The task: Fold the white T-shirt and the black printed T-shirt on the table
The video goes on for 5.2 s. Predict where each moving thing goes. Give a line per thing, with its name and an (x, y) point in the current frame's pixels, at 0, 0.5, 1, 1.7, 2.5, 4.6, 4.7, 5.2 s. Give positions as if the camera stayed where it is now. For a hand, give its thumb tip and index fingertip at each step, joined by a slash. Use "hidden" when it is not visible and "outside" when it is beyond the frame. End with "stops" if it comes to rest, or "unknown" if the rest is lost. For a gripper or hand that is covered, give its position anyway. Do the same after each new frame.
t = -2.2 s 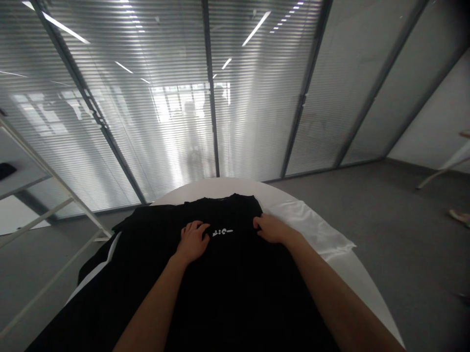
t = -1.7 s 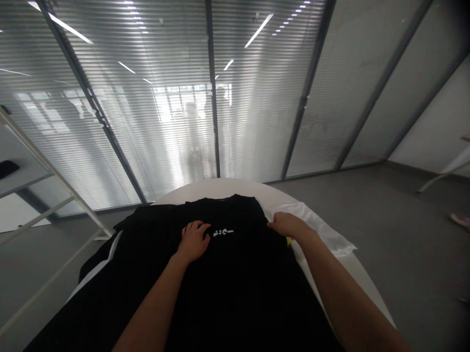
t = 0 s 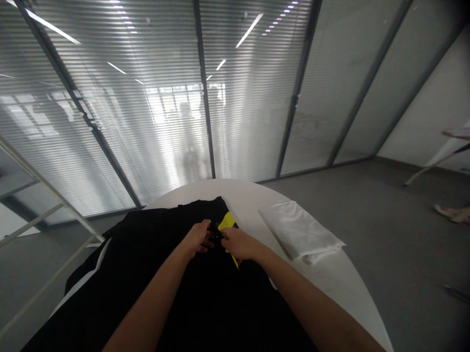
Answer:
black T-shirt with white and yellow print: (214, 276) (214, 274) (202, 277) (190, 281) (182, 306) (228, 276) (229, 275) (226, 280)
left hand: (211, 220)/(214, 227) (211, 205)/(211, 201) (198, 200)/(199, 197) unknown
right hand: (225, 241)/(222, 245) (222, 253)/(219, 233) (243, 283)/(228, 259) (224, 306)/(207, 277) (201, 327)/(189, 292) (237, 200)/(240, 198) (238, 202)/(241, 199) (246, 255)/(244, 243)

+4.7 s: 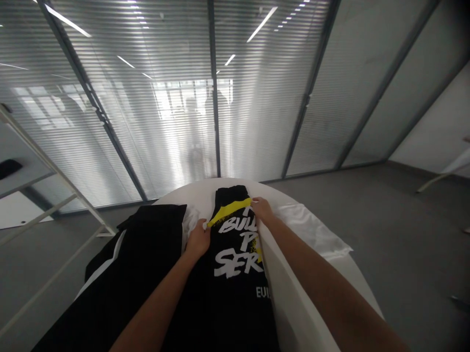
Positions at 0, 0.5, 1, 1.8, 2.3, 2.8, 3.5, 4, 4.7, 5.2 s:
black T-shirt with white and yellow print: (236, 272) (235, 276) (240, 278) (251, 291) (255, 296) (258, 301) (260, 312) (268, 333) (262, 330) (271, 350)
left hand: (208, 227)/(206, 220) (205, 264)/(201, 254) (218, 273)/(219, 252) (222, 290)/(225, 268) outside/(268, 330) outside/(258, 351) outside outside/(256, 348) outside outside
right hand: (246, 202)/(250, 200) (255, 254)/(252, 242) (267, 261)/(255, 247) outside/(287, 332) outside/(292, 351) outside outside outside outside outside

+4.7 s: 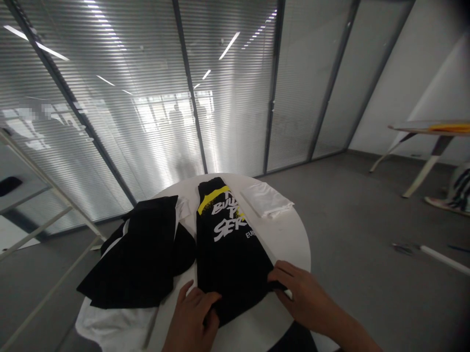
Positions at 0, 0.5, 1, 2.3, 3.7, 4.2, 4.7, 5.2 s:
left hand: (208, 313)/(222, 301) (209, 291)/(218, 293) (196, 299)/(205, 305) (202, 230)/(205, 234) unknown
right hand: (280, 287)/(267, 286) (288, 286)/(282, 282) (284, 297)/(274, 300) (210, 286)/(217, 283) (199, 292)/(203, 296) (234, 281)/(234, 275) (264, 305)/(256, 301) (250, 265)/(248, 268)

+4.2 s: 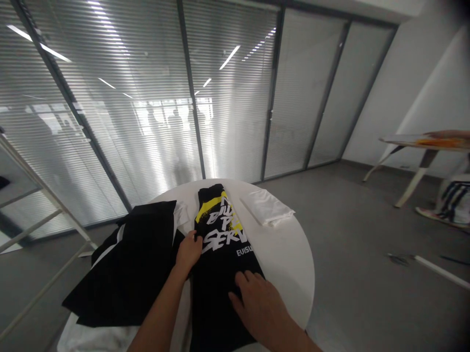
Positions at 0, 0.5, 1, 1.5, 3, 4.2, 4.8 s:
black T-shirt with white and yellow print: (224, 256) (224, 253) (224, 251) (221, 251) (221, 247) (221, 244) (220, 242)
left hand: (199, 236)/(197, 233) (194, 218)/(195, 222) (196, 210)/(192, 211) (205, 198)/(205, 195) (197, 191)/(195, 189) (201, 191)/(201, 191) (203, 186)/(202, 187)
right hand: (236, 294)/(236, 287) (269, 321)/(260, 317) (253, 276)/(251, 279) (226, 225)/(224, 214) (228, 213)/(227, 213) (223, 187)/(223, 182) (222, 187)/(224, 183)

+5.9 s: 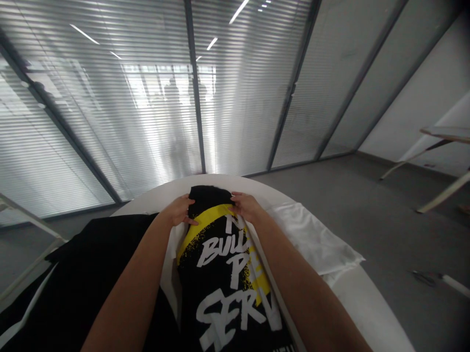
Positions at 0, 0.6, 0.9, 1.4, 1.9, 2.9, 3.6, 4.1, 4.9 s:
black T-shirt with white and yellow print: (229, 308) (229, 307) (230, 307) (229, 308) (231, 310) (236, 339) (234, 330) (234, 331) (234, 324)
left hand: (200, 200)/(200, 194) (201, 201)/(201, 191) (200, 198)/(203, 186) (202, 197)/(204, 193) (200, 202)/(201, 193) (184, 263)/(203, 253) (207, 256)/(204, 232) (209, 266)/(202, 231) unknown
right hand: (231, 198)/(232, 191) (226, 199)/(228, 197) (228, 196)/(229, 199) (234, 183)/(234, 181) (236, 193)/(240, 187) (260, 254)/(239, 260) (222, 242)/(222, 222) (236, 233)/(236, 218) (243, 233)/(240, 223)

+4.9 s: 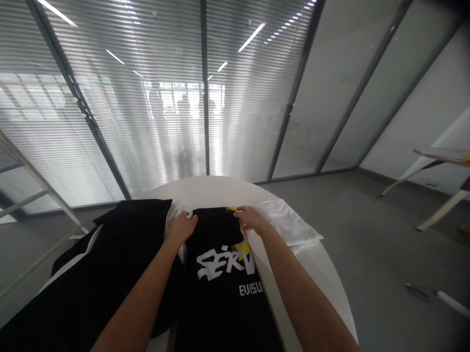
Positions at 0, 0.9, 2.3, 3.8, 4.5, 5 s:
black T-shirt with white and yellow print: (222, 279) (223, 278) (218, 269) (223, 266) (226, 275) (228, 279)
right hand: (235, 215)/(233, 210) (232, 213)/(232, 207) (231, 201)/(230, 196) (234, 200)/(232, 204) (246, 216)/(241, 219) (220, 220)/(219, 210)

